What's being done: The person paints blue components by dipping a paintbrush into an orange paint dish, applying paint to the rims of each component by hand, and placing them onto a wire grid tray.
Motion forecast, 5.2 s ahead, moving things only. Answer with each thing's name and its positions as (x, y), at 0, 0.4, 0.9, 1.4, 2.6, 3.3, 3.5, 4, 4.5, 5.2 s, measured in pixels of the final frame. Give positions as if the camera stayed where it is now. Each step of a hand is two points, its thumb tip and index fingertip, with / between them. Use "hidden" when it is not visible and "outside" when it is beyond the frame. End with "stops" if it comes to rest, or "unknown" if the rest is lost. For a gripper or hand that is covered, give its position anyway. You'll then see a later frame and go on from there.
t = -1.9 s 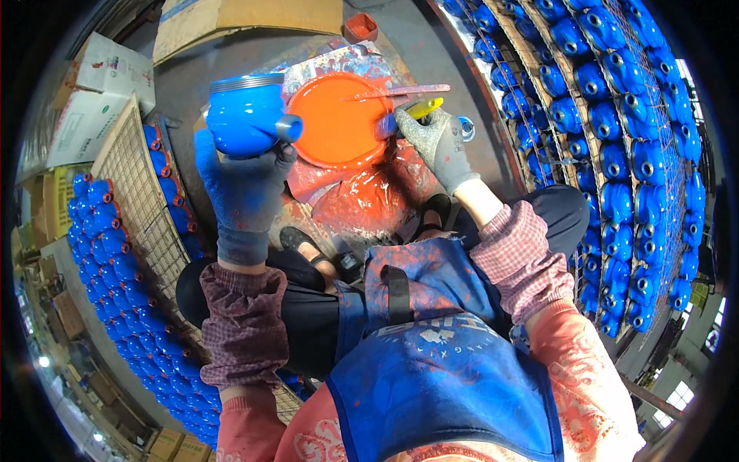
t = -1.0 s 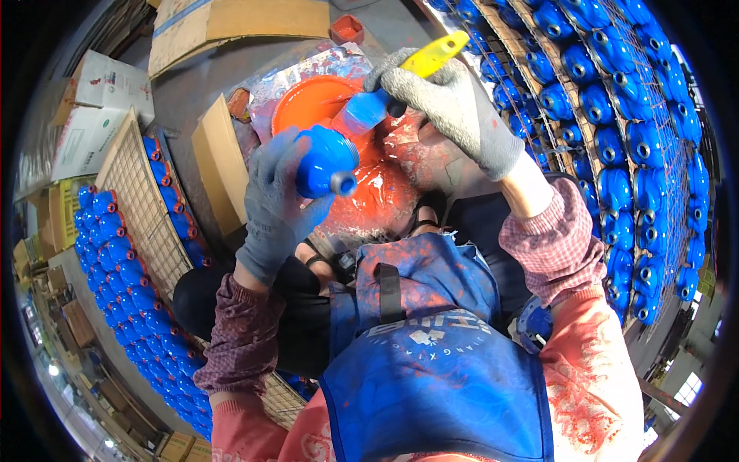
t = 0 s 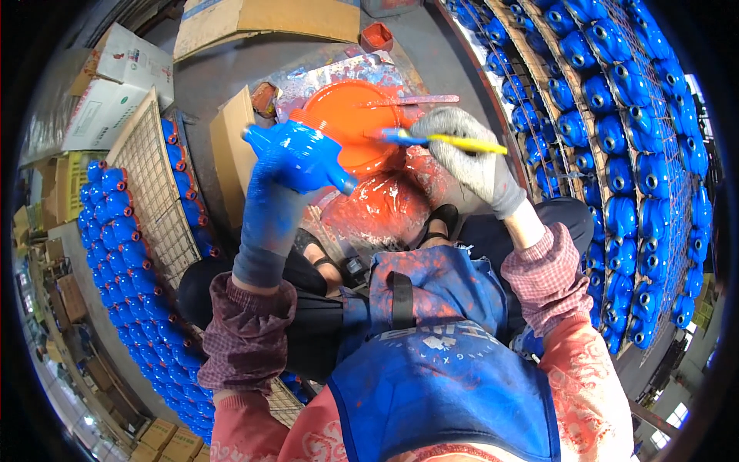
blue valve-body component: (300, 156) (340, 181) (335, 189) (315, 240) (341, 192) (343, 200) (340, 191) (280, 216) (291, 206) (261, 226)
yellow-handled paintbrush: (433, 141) (381, 90) (425, 128) (440, 139) (448, 102) (415, 130) (430, 129) (417, 122) (449, 116) (357, 144)
left hand: (309, 164)/(305, 140) (336, 203)/(333, 159) (321, 175)/(335, 161) (244, 198)/(368, 209) (317, 174)/(336, 154) (352, 205)/(343, 165) (318, 176)/(333, 152) (274, 189)/(319, 159) (309, 194)/(316, 166) (271, 236)/(218, 199)
right hand: (430, 145)/(419, 129) (366, 103)/(372, 105) (421, 137)/(410, 123) (485, 156)/(450, 140) (445, 96)/(434, 93) (407, 135)/(400, 134) (430, 129)/(420, 120) (431, 134)/(418, 112) (472, 117)/(448, 94) (346, 143)/(337, 144)

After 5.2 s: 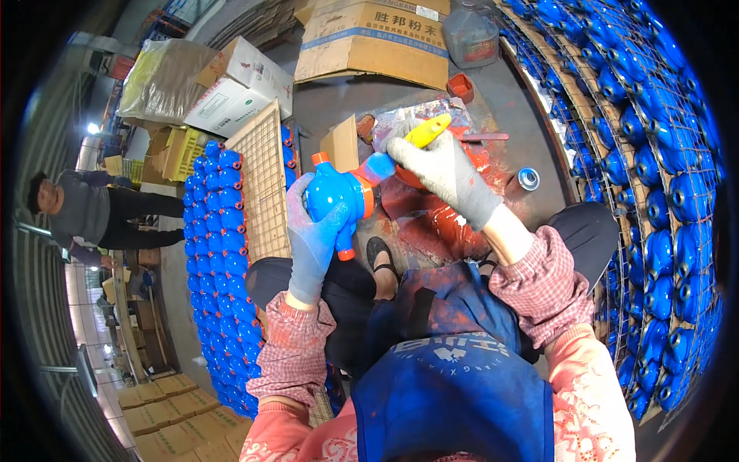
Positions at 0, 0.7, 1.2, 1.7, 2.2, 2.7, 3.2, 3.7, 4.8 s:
blue valve-body component: (338, 201) (308, 181) (310, 184) (307, 183) (301, 192) (298, 199) (223, 255) (262, 320) (241, 144)
yellow-handled paintbrush: (401, 150) (380, 207) (390, 199) (370, 198) (352, 192) (412, 160) (401, 87) (122, 135) (524, 75)
left hand: (343, 207)/(315, 178) (307, 182)/(294, 169) (306, 186)/(293, 169) (272, 182)/(302, 167) (267, 196)/(298, 178) (265, 202)/(281, 198) (202, 264)/(215, 243) (249, 322)/(254, 312) (245, 139)/(227, 141)
right hand: (392, 147)/(389, 150) (379, 200)/(373, 194) (399, 179)/(387, 188) (378, 189)/(366, 181) (355, 189)/(348, 180) (416, 155)/(409, 148) (419, 73)/(402, 71) (113, 131)/(120, 128) (546, 75)/(526, 67)

